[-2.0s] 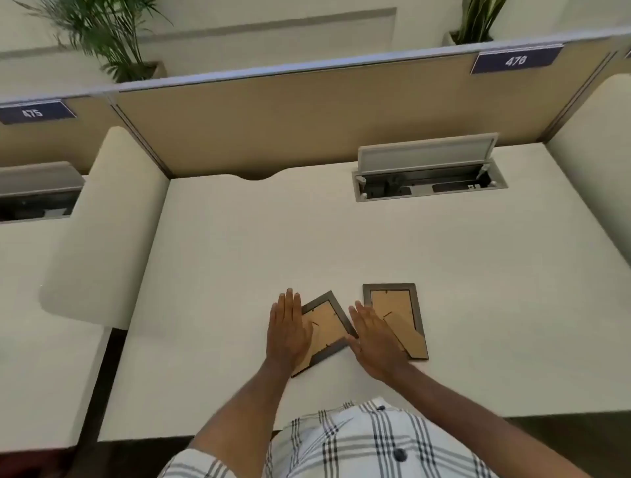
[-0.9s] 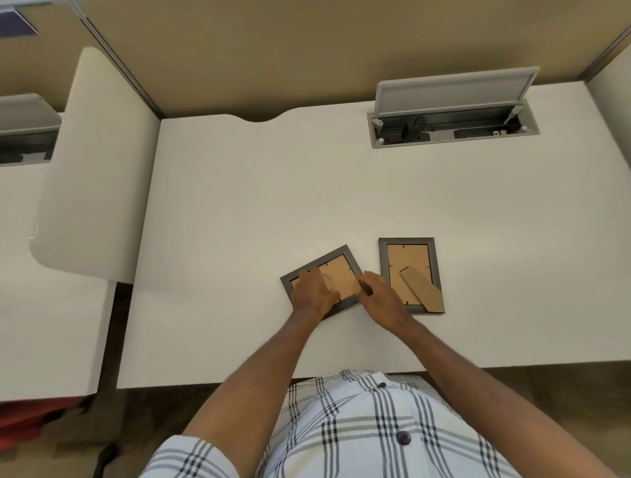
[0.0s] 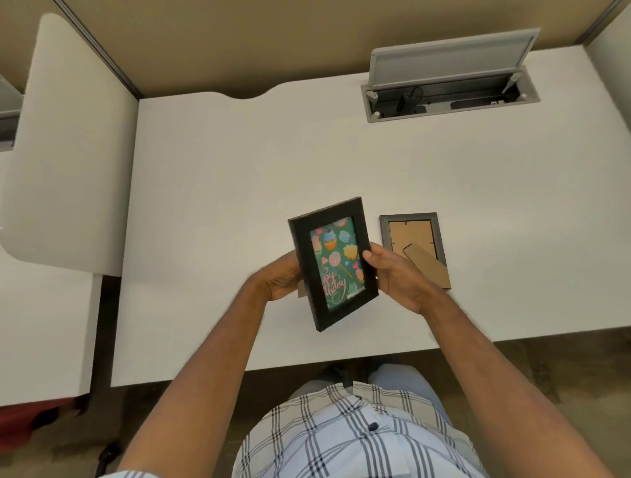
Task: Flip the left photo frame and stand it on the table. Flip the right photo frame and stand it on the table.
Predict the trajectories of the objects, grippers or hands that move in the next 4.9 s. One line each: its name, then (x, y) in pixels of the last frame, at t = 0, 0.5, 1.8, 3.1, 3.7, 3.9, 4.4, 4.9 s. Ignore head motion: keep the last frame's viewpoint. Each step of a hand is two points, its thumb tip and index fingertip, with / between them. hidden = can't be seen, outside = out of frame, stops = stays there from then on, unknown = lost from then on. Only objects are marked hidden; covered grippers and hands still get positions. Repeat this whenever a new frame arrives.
black photo frame with green birthday card: (336, 262) (326, 255) (321, 252) stops
dark brown photo frame with colorful picture: (414, 250) (414, 250) (414, 250) (417, 246) (415, 220) (424, 221) (453, 247) (452, 255)
left hand: (326, 255)/(337, 249) (297, 252)/(311, 251) (318, 298)/(329, 296) (410, 263)/(413, 265) (413, 230)/(410, 232) (416, 230)/(417, 230) (446, 250)/(451, 260) (459, 278)/(462, 275)
right hand: (365, 253)/(351, 248) (356, 259)/(348, 246) (427, 259)/(429, 246) (447, 259)/(442, 256) (475, 240)/(466, 248) (489, 232)/(478, 238) (469, 238)/(444, 239) (457, 244)/(438, 232)

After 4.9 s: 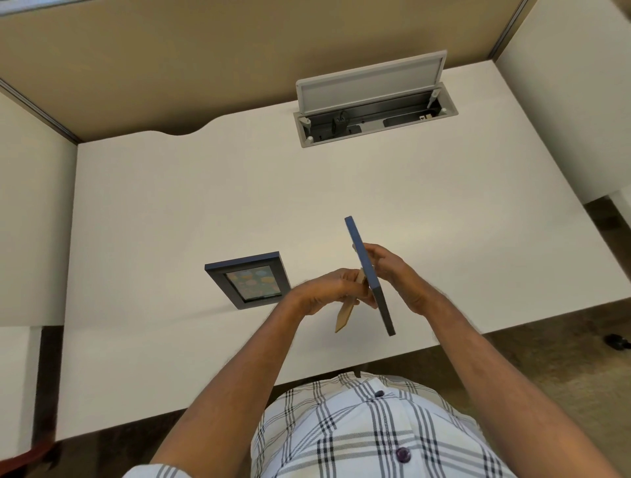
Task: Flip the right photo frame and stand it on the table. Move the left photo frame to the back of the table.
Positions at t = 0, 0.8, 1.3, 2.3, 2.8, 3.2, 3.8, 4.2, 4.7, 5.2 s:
black photo frame with green birthday card: (251, 282) (251, 282) (251, 282) (251, 282) (251, 282) (251, 282) (238, 273) (174, 220) (135, 166) (131, 158)
dark brown photo frame with colorful picture: (369, 273) (373, 267) (359, 270) (346, 262) stops
left hand: (370, 296)/(375, 293) (334, 273)/(335, 274) (330, 269)/(341, 266) (312, 285)/(311, 283) (271, 312)/(276, 308) (222, 301)/(217, 298) (203, 269)/(220, 268) (136, 217)/(152, 215) (105, 166)/(115, 165) (99, 161)/(108, 161)
right hand: (370, 263)/(355, 252) (390, 262)/(377, 254) (376, 263)/(372, 247) (369, 276)/(381, 261) (325, 318)/(322, 316) (280, 295)/(290, 269) (259, 278)/(250, 268) (196, 225)/(186, 212) (157, 171)/(151, 160) (149, 161)/(148, 153)

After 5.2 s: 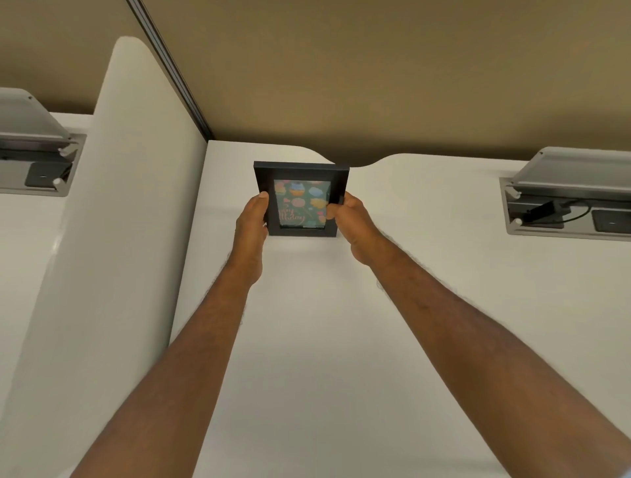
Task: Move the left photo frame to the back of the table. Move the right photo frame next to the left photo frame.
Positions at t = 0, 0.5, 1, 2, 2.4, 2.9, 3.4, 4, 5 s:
dark brown photo frame with colorful picture: outside outside outside outside (590, 441) (454, 277) (414, 223) (398, 217) (392, 207)
left hand: (263, 199)/(269, 196) (267, 250)/(260, 243) (429, 408)/(429, 390) outside (555, 434)/(535, 427) (414, 266)/(445, 271) (373, 213)/(390, 213) (287, 247)/(282, 241) (270, 223)/(265, 218)
right hand: (324, 211)/(320, 196) (361, 244)/(365, 221) (478, 446)/(477, 408) outside (621, 448)/(611, 420) (488, 281)/(476, 257) (448, 225)/(440, 204) (428, 224)/(426, 213) (421, 216)/(419, 205)

